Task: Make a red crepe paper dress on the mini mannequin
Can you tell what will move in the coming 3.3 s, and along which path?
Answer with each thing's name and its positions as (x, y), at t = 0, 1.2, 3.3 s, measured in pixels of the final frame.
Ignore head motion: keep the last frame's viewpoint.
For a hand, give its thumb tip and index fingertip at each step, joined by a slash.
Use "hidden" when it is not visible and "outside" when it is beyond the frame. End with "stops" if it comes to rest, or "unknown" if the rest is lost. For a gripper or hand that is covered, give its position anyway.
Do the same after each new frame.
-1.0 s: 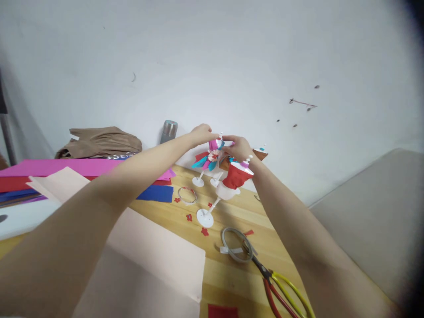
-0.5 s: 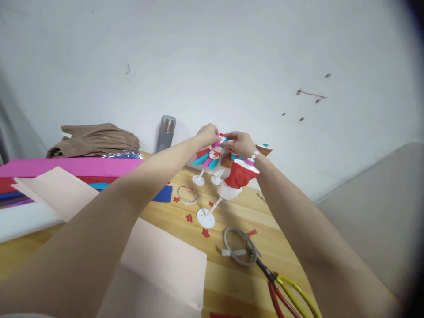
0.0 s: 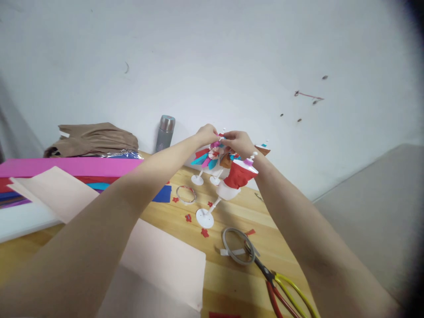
pale pink crepe paper sheet: (158, 265) (158, 265) (142, 278)
right hand: (219, 142)/(220, 138) (202, 295)/(198, 299) unknown

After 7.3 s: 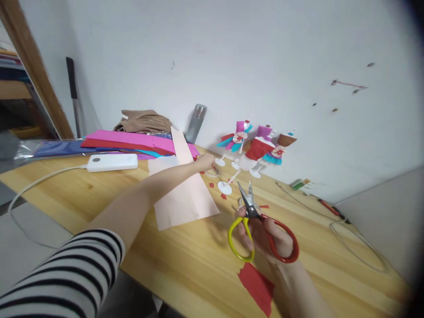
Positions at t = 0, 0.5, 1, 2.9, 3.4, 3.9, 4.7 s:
mini mannequin in pink and turquoise paper dress: (237, 138) (237, 138) (237, 138) (237, 138) (238, 137) (238, 124) hidden
scissors with red and yellow handles: (254, 215) (237, 218) (217, 235) (204, 242) stops
left hand: (220, 166)/(218, 162) (205, 171)/(204, 172) (203, 157)/(202, 161) (208, 154)/(209, 154) (241, 141)/(238, 131) (242, 126)/(240, 124) unknown
right hand: (267, 219)/(236, 213) (247, 221)/(223, 220) (212, 251)/(210, 235) (225, 266)/(200, 234) (236, 239)/(222, 231) (238, 235)/(222, 227) (205, 169)/(208, 170)

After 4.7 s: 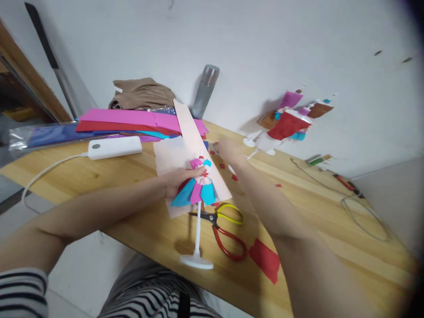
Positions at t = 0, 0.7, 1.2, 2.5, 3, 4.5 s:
mini mannequin in pink and turquoise paper dress: hidden (201, 183) (200, 185) (200, 197) stops
right hand: (215, 149)/(218, 149) (217, 147)/(223, 154) (218, 172)/(213, 175) (210, 195)/(204, 195) (210, 195)/(209, 201) (206, 193)/(210, 190)

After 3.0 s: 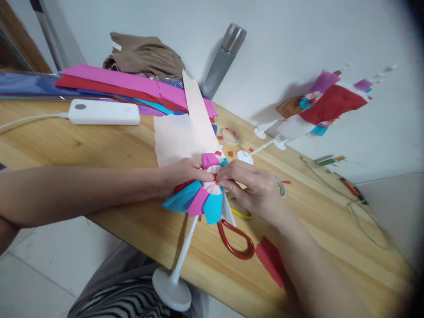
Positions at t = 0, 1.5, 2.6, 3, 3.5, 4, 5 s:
mini mannequin in pink and turquoise paper dress: (209, 182) (210, 182) (212, 175) (214, 176) (215, 176) (217, 180) (218, 182)
left hand: (216, 182)/(214, 184) (222, 180)/(217, 181) (223, 172)/(225, 177) (225, 189)/(228, 182) (222, 187)/(223, 183) (226, 193)/(226, 186) (225, 195)/(228, 187)
right hand: (220, 180)/(218, 187) (217, 176)/(221, 174) (216, 182)/(235, 190) (224, 176)/(239, 188) (234, 179)/(238, 188) (237, 172)/(241, 179) (237, 171)/(241, 177)

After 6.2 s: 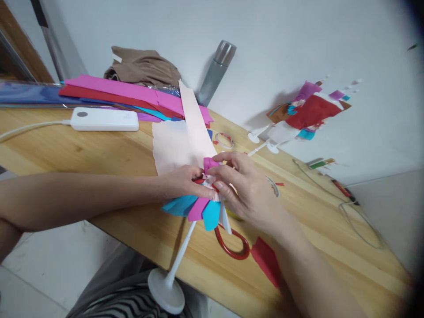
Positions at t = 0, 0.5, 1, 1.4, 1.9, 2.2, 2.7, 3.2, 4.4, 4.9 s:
left hand: (217, 197)/(213, 191) (219, 199)/(210, 190) (217, 196)/(209, 194) (214, 194)/(205, 193) (216, 192)/(204, 192) (217, 188)/(215, 192) (221, 188)/(220, 190) (215, 186)/(217, 189) (217, 187)/(217, 189) (218, 198)/(221, 191)
right hand: (218, 179)/(209, 177) (221, 173)/(213, 178) (212, 181)/(212, 195) (238, 171)/(223, 177) (227, 181)/(214, 189) (244, 171)/(223, 176) (241, 174)/(225, 184) (220, 195)/(225, 180) (221, 193)/(222, 186) (229, 187)/(229, 182)

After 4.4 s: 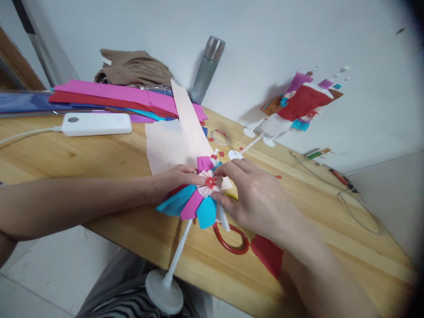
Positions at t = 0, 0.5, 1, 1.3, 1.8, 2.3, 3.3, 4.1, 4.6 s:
mini mannequin in pink and turquoise paper dress: (206, 185) (207, 186) (206, 185) (206, 185) (206, 185) (206, 185) (206, 185) (223, 99) (256, 52)
left hand: (212, 184)/(212, 186) (213, 195)/(216, 188) (209, 190)/(214, 189) (207, 187)/(211, 188) (209, 188)/(212, 188) (208, 188)/(211, 189) (208, 188)/(211, 188) (230, 101)/(229, 103) (261, 57)/(260, 47)
right hand: (217, 190)/(217, 183) (223, 184)/(224, 179) (226, 187)/(224, 197) (227, 184)/(224, 190) (228, 184)/(225, 190) (227, 184)/(225, 194) (226, 183)/(232, 196) (248, 178)/(253, 193) unknown

